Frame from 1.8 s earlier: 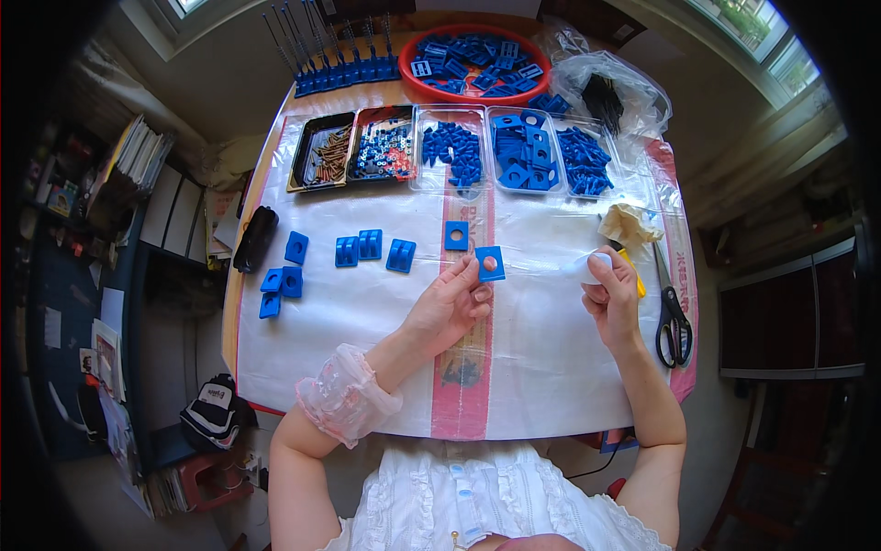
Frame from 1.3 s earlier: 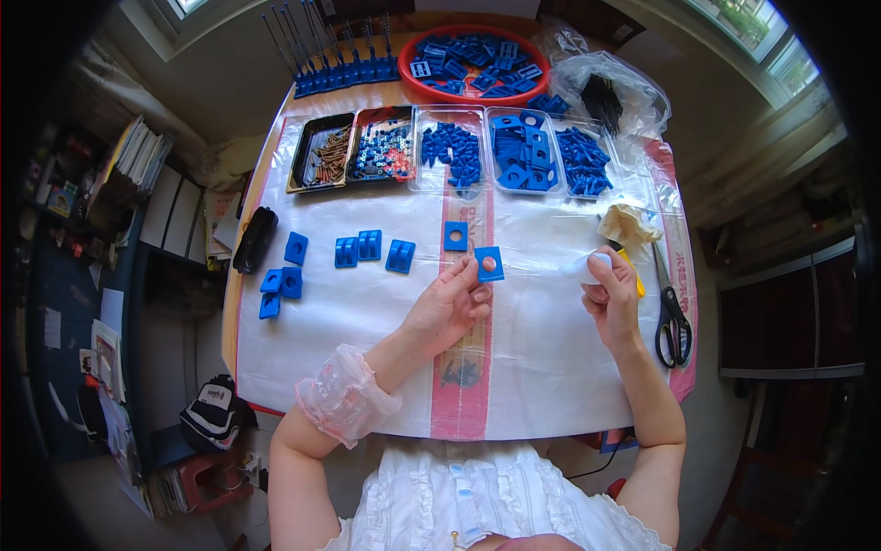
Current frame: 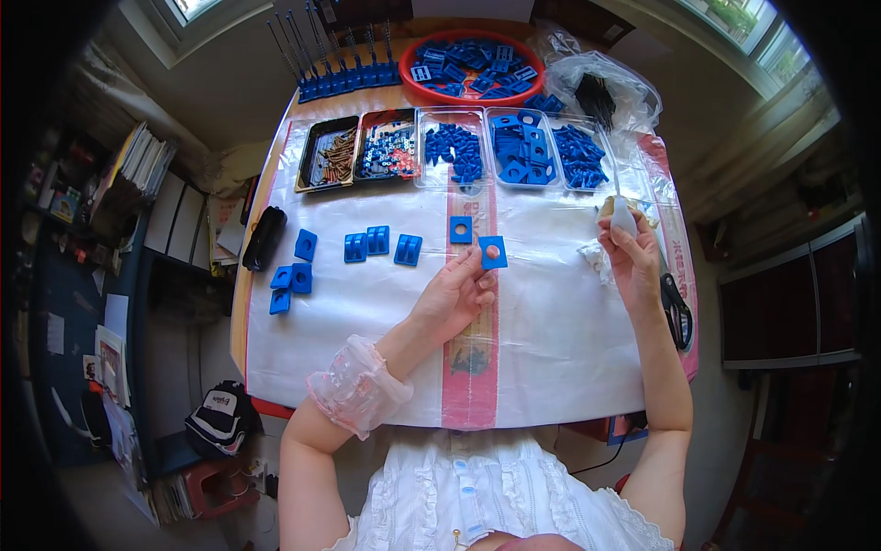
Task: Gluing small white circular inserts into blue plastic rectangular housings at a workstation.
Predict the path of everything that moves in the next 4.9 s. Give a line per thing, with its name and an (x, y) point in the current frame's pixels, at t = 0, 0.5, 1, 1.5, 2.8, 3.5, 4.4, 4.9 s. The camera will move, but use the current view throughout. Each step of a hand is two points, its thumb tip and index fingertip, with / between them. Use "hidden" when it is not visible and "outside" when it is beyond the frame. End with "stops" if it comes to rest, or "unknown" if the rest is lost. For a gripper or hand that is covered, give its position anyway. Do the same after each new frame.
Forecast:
small white glue bottle: (622, 219) (601, 202) (561, 217) stops
right hand: (619, 226)/(620, 211) (587, 215)/(590, 207) (551, 224)/(568, 221) (554, 227)/(566, 207) (494, 272)/(482, 228) (500, 270)/(489, 224) (503, 270)/(488, 225) (505, 266)/(491, 223)

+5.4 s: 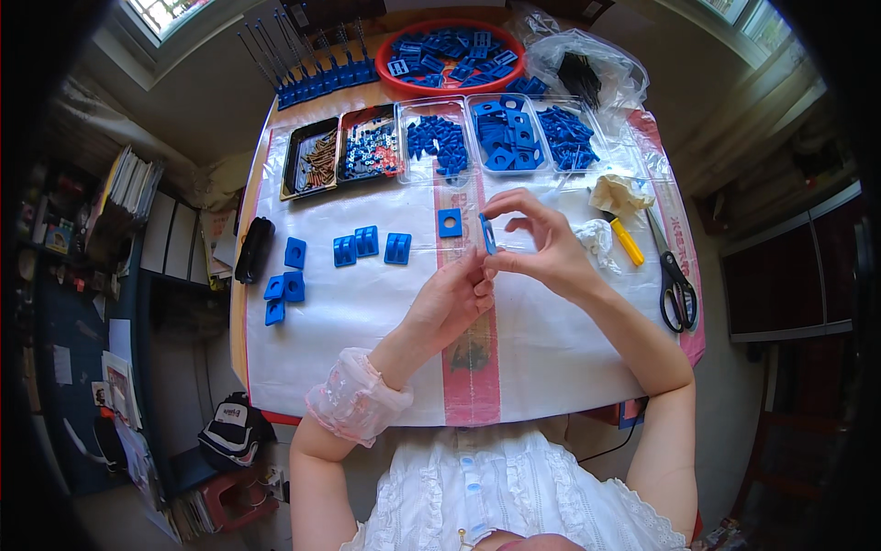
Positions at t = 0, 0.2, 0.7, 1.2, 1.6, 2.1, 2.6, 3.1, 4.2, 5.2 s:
flat blue plate with round hole: (487, 236) (504, 251) (505, 271) (503, 271) (523, 251) (520, 258) (516, 256) (507, 256) (500, 259) (500, 262)
blue ridged plastic housing: (398, 248) (398, 248) (398, 248) (398, 248) (398, 248) (400, 246) (449, 233) (488, 256) (491, 261) (491, 263)
left hand: (467, 244)/(491, 255) (463, 241)/(505, 255) (474, 260)/(508, 260) (473, 257)/(508, 263) (501, 271)/(507, 277) (405, 245)/(380, 246) (448, 246)/(438, 239) (477, 254)/(499, 255) (480, 259)/(500, 255) (479, 261)/(501, 258)
right hand: (492, 264)/(487, 216) (511, 273)/(507, 230) (516, 291)/(510, 253) (512, 290)/(510, 253) (529, 273)/(527, 234) (526, 279)/(526, 242) (522, 276)/(521, 239) (521, 275)/(513, 239) (512, 275)/(505, 241) (510, 279)/(501, 242)

